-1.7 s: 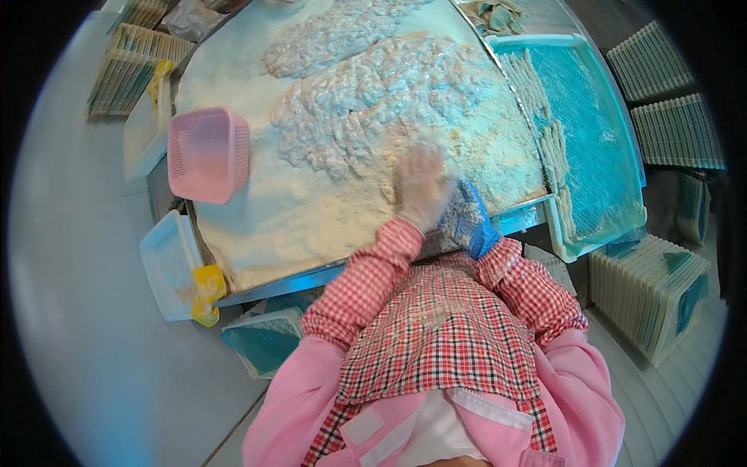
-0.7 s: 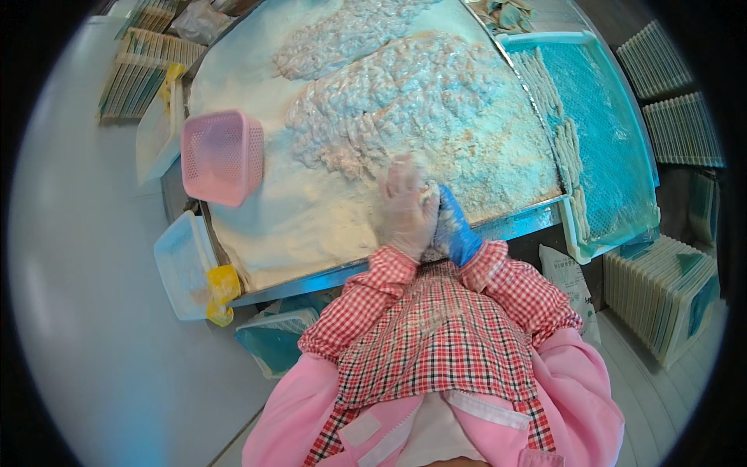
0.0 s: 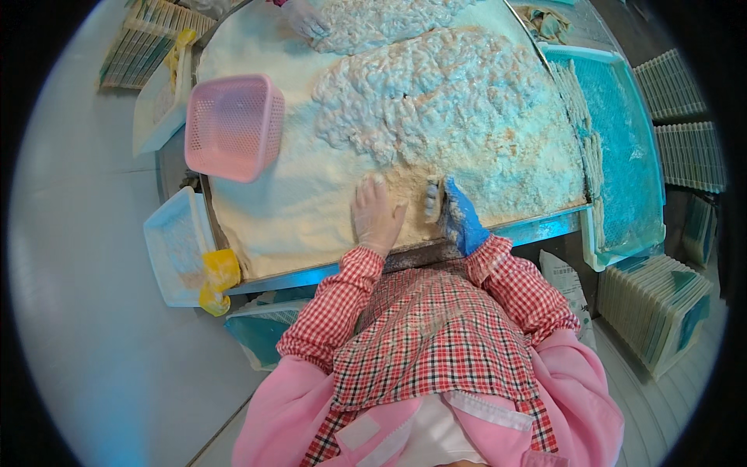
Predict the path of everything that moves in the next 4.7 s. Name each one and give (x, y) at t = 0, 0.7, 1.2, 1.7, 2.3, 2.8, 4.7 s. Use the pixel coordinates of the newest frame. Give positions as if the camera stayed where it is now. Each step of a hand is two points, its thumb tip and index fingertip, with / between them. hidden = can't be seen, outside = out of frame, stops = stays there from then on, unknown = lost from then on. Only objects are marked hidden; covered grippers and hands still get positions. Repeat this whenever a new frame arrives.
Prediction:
floured meat strip: (439, 201) (492, 210) (600, 221) hidden hidden hidden hidden
floured meat strip: hidden hidden (408, 107) (385, 186) (379, 200) (383, 191) (579, 92)
left hand: (397, 201)/(376, 177) (454, 157)/(435, 124) (413, 111)/(412, 96) (375, 194)/(376, 179) (378, 197)/(373, 187) (385, 211)/(375, 197) (353, 151)/(354, 155)
right hand: (450, 177)/(432, 181) (508, 190)/(488, 185) (623, 209)/(607, 205) (477, 181)/(480, 152) (470, 166)/(457, 151) (426, 203)/(426, 196) (591, 70)/(577, 76)

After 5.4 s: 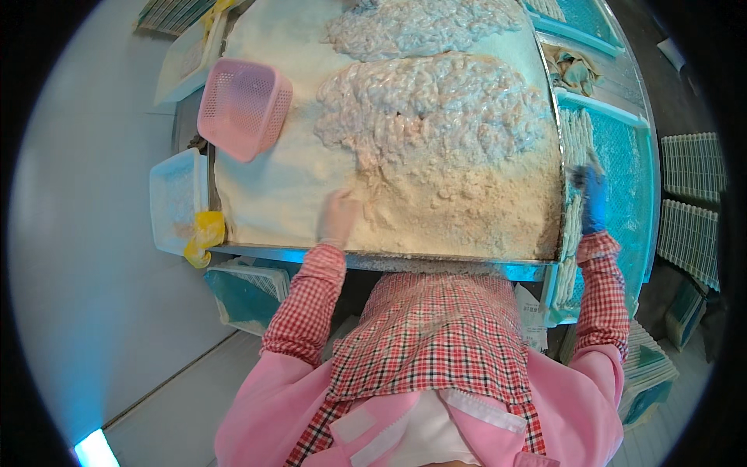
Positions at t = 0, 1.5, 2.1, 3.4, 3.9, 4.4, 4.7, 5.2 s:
floured meat strip: (360, 196) (334, 197) (396, 207) (594, 223) (585, 218) hidden hidden hidden
floured meat strip: hidden hidden hidden hidden (362, 157) (403, 182) (414, 193) (441, 188)
left hand: (351, 208)/(351, 194) (332, 206)/(333, 198) (393, 228)/(389, 211) (332, 169)/(333, 172) (357, 153)/(358, 151) (411, 185)/(408, 176) (425, 201)/(420, 192) (437, 186)/(440, 177)
right hand: (586, 163)/(585, 151) (406, 209)/(407, 202) (403, 207)/(397, 212) (610, 214)/(602, 209) (610, 218)/(596, 213) (525, 191)/(532, 163) (492, 195)/(484, 173) (497, 197)/(499, 187)

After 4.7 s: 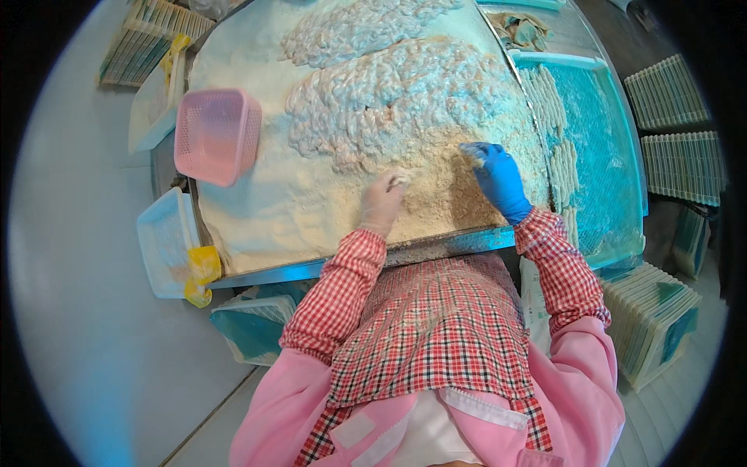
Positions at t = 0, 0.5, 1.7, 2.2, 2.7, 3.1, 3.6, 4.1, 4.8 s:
floured meat strip: (399, 180) (426, 169) (353, 210) (397, 188) (420, 187) (445, 187) (473, 186) (471, 183) (408, 205)
left hand: (411, 185)/(405, 178) (419, 168)/(421, 160) (361, 212)/(354, 201) (400, 193)/(394, 183) (421, 193)/(416, 178) (432, 194)/(426, 159) (457, 159)/(445, 136) (448, 194)/(448, 183) (388, 197)/(371, 170)
right hand: (475, 163)/(463, 144) (480, 164)/(479, 154) (444, 165)/(437, 160) (438, 167)/(424, 155) (453, 153)/(434, 149) (430, 189)/(416, 165) (487, 171)/(463, 165) (504, 169)/(480, 151) (431, 185)/(409, 179)

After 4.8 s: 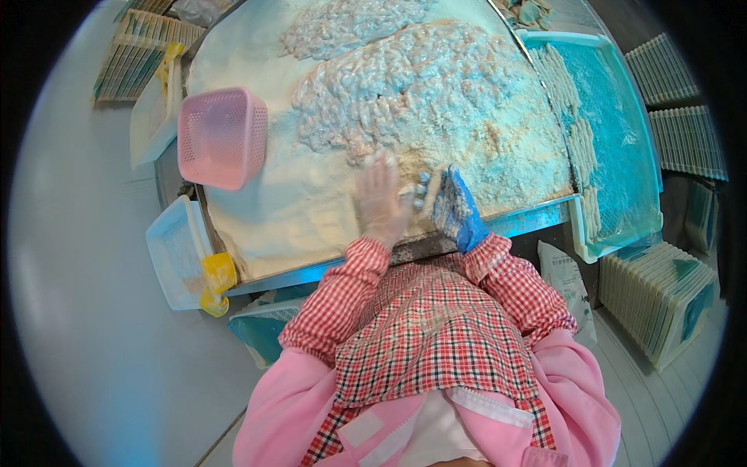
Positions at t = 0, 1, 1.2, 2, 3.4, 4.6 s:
floured meat strip: (432, 194) (601, 208) (598, 203) (601, 209) hidden hidden
floured meat strip: hidden hidden (344, 149) (363, 199) (440, 198) (604, 207)
left hand: (408, 188)/(387, 161) (361, 190)/(349, 168) (350, 157)/(342, 148) (360, 203)/(354, 196) (432, 171)/(420, 147) (343, 153)/(343, 148)
right hand: (452, 172)/(428, 168) (600, 189)/(592, 183) (620, 195)/(607, 192) (426, 188)/(417, 171) (453, 174)/(429, 169) (619, 214)/(617, 215)

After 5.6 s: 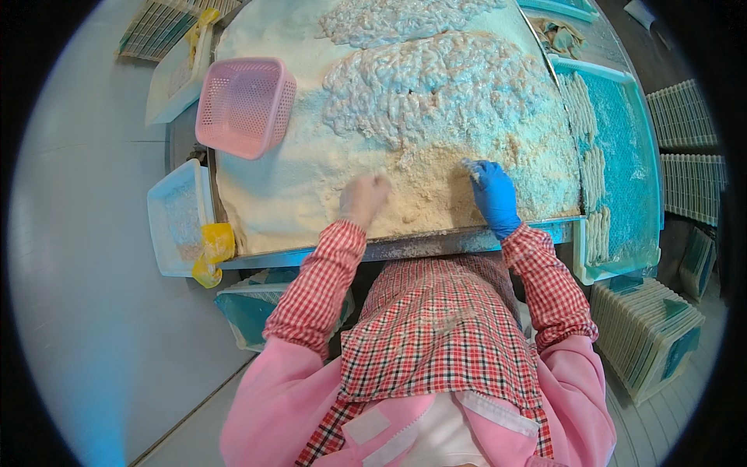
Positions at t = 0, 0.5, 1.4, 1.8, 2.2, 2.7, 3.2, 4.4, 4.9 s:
floured meat strip: (381, 181) (355, 171) (438, 199) (419, 189) (427, 188) (436, 187) hidden (425, 180) (424, 184)
left hand: (388, 187)/(384, 181) (358, 163)/(356, 164) (371, 187)/(365, 174) (403, 194)/(395, 177) (423, 197)/(422, 178) (427, 191)/(422, 175) (461, 189)/(460, 156) (343, 177)/(329, 163) (426, 178)/(418, 146)
right hand: (468, 178)/(461, 165) (420, 208)/(416, 201) (449, 176)/(430, 179) (451, 162)/(425, 161) (442, 169)/(429, 163) (458, 169)/(435, 164) (444, 181)/(431, 166) (427, 152)/(416, 170) (431, 180)/(424, 156)

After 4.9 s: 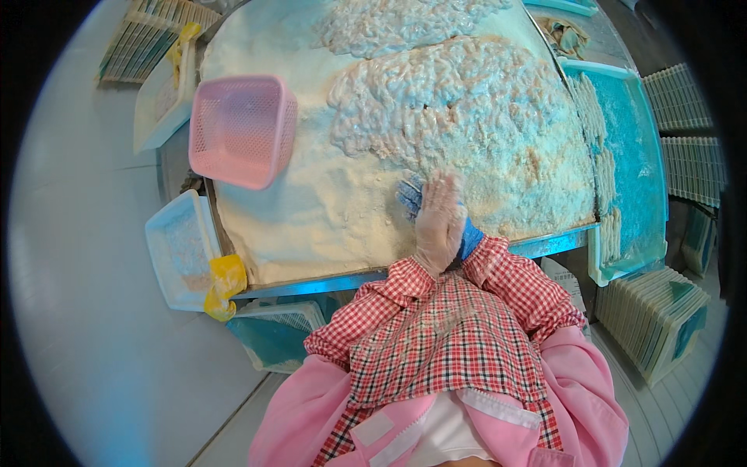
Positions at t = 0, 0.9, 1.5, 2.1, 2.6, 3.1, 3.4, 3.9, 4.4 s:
floured meat strip: (443, 202) (441, 208) (560, 203) (610, 185) hidden hidden hidden hidden hidden
floured meat strip: hidden hidden hidden (354, 112) (406, 191) (408, 193) (412, 195) (400, 179) (461, 198)
left hand: (453, 203)/(442, 169) (416, 196)/(398, 173) (386, 115)/(374, 108) (363, 124)/(357, 117) (390, 205)/(387, 192) (402, 198)/(403, 186) (406, 216)/(401, 198) (416, 199)/(407, 184) (461, 214)/(456, 196)
right hand: (457, 204)/(446, 176) (445, 189)/(429, 189) (575, 179)/(557, 175) (629, 170)/(621, 167) (632, 175)/(632, 169) (614, 176)/(614, 175) (562, 169)/(559, 153) (465, 219)/(455, 199) (470, 186)/(457, 183)

